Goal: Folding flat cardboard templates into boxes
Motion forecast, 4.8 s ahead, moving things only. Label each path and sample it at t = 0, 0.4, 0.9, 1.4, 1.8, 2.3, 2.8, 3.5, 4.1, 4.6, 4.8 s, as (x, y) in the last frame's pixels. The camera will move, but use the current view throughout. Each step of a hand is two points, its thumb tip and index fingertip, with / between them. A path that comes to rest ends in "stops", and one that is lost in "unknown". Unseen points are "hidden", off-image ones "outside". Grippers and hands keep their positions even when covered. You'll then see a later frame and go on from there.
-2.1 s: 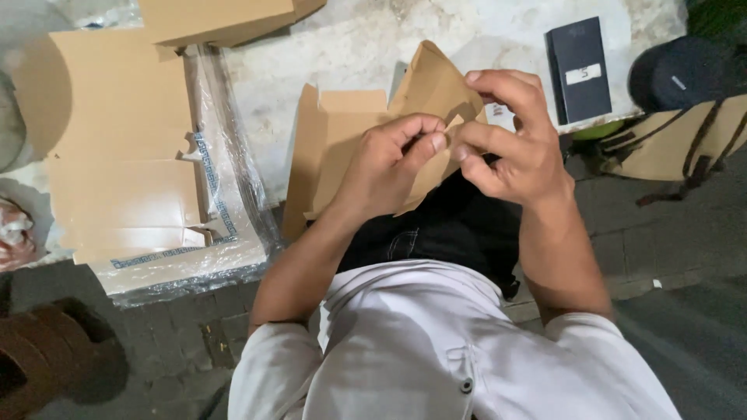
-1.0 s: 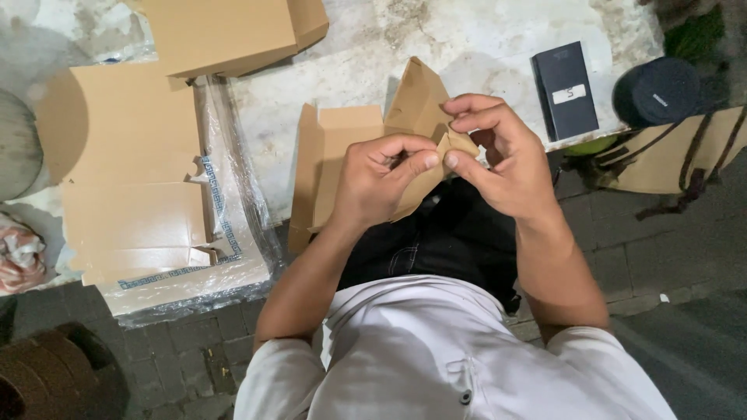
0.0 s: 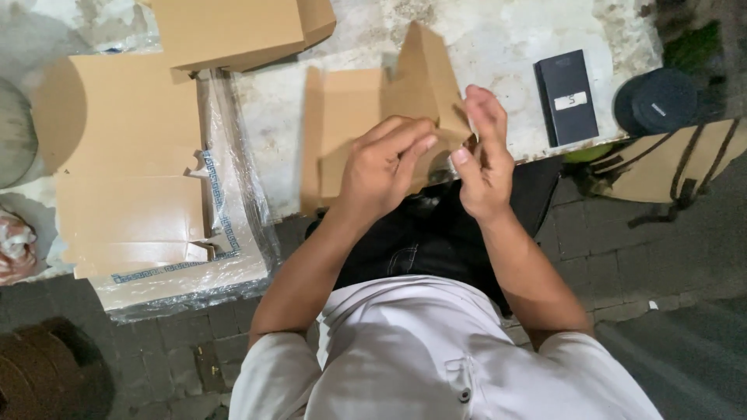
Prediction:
brown cardboard box template: (383, 114) (406, 98) (395, 100) (392, 102) (396, 103) (385, 118) (375, 125) (420, 97) (450, 93) (447, 116) (451, 120)
left hand: (429, 134)/(443, 125) (386, 113)/(382, 104) (428, 146)/(428, 149) (420, 155)/(423, 166) (429, 154)/(429, 161) (434, 152)/(428, 168) (426, 147)/(405, 176) (442, 171)/(437, 177) (368, 141)/(356, 106) (352, 151)/(363, 106) (367, 181)/(369, 98)
right hand: (456, 145)/(468, 98) (435, 173)/(432, 155) (449, 142)/(456, 141) (445, 143)/(452, 146) (445, 143)/(453, 143) (445, 140)/(472, 133) (436, 145)/(448, 130) (525, 136)/(485, 83) (500, 138)/(481, 111) (483, 146)/(465, 123) (479, 148)/(458, 132)

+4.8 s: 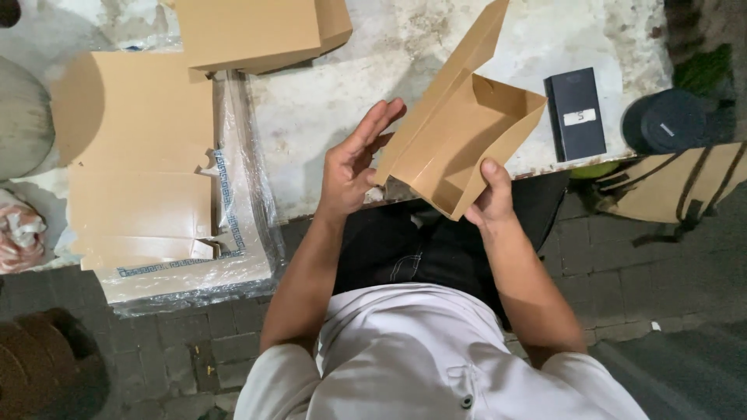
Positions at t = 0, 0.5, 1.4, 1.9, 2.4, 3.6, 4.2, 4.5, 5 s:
brown cardboard box template: (461, 128) (425, 124) (417, 151) (431, 131) (402, 110) (375, 131) stops
left hand: (377, 184)/(382, 104) (342, 130)/(350, 150) (371, 107)/(341, 62) (364, 90)/(270, 67) (452, 158)/(440, 151) (456, 150)/(455, 147) (460, 147)/(455, 151) (454, 150)/(456, 149) (452, 152)/(452, 151)
right hand: (488, 157)/(467, 141) (554, 180)/(485, 123) (507, 124)/(492, 119) (490, 128)/(527, 124) (468, 154)/(470, 143) (465, 153)/(473, 145) (470, 150)/(473, 147) (468, 157)/(470, 149) (470, 154)/(463, 151)

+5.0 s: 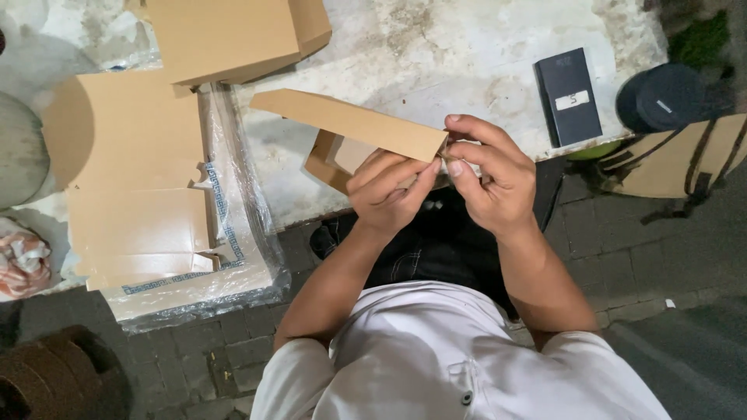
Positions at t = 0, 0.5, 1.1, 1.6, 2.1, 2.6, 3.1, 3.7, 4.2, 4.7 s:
brown cardboard box template: (360, 138) (370, 144) (362, 135) (363, 155) (364, 159) (365, 159) (368, 149) (367, 141) (362, 129) (365, 130)
left hand: (435, 155)/(433, 155) (431, 160)/(429, 157) (422, 145)/(418, 152) (432, 164)/(424, 163) (429, 167)/(420, 163) (433, 169)/(423, 157) (417, 157)/(415, 157) (434, 147)/(409, 145) (435, 159)/(402, 147) (443, 158)/(417, 135)
right hand: (453, 155)/(447, 152) (449, 154)/(445, 151) (446, 159)/(443, 154) (450, 149)/(442, 153) (438, 156)/(445, 154) (438, 155)/(445, 159) (430, 170)/(448, 154) (429, 165)/(439, 135) (424, 163)/(433, 132) (431, 159)/(433, 141)

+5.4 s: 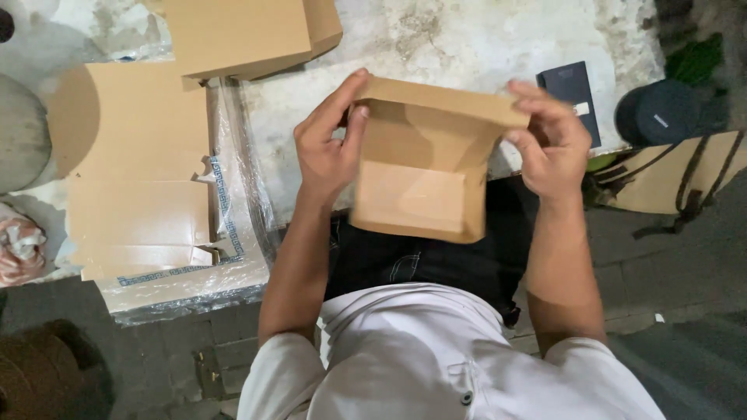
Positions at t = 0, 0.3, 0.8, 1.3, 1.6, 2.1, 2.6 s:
brown cardboard box template: (426, 157) (451, 96) (453, 85) (490, 86) (490, 99) (484, 101) (480, 99)
left hand: (361, 106)/(361, 78) (404, 126)/(392, 107) (442, 153)/(436, 135) (438, 150)/(438, 139) (443, 150)/(441, 141) (444, 150)/(448, 135) (439, 142)/(441, 140)
right hand: (511, 129)/(523, 106) (489, 148)/(499, 126) (466, 133)/(468, 132) (453, 145)/(459, 142) (459, 150)/(464, 143) (462, 151)/(459, 143) (450, 159)/(446, 138)

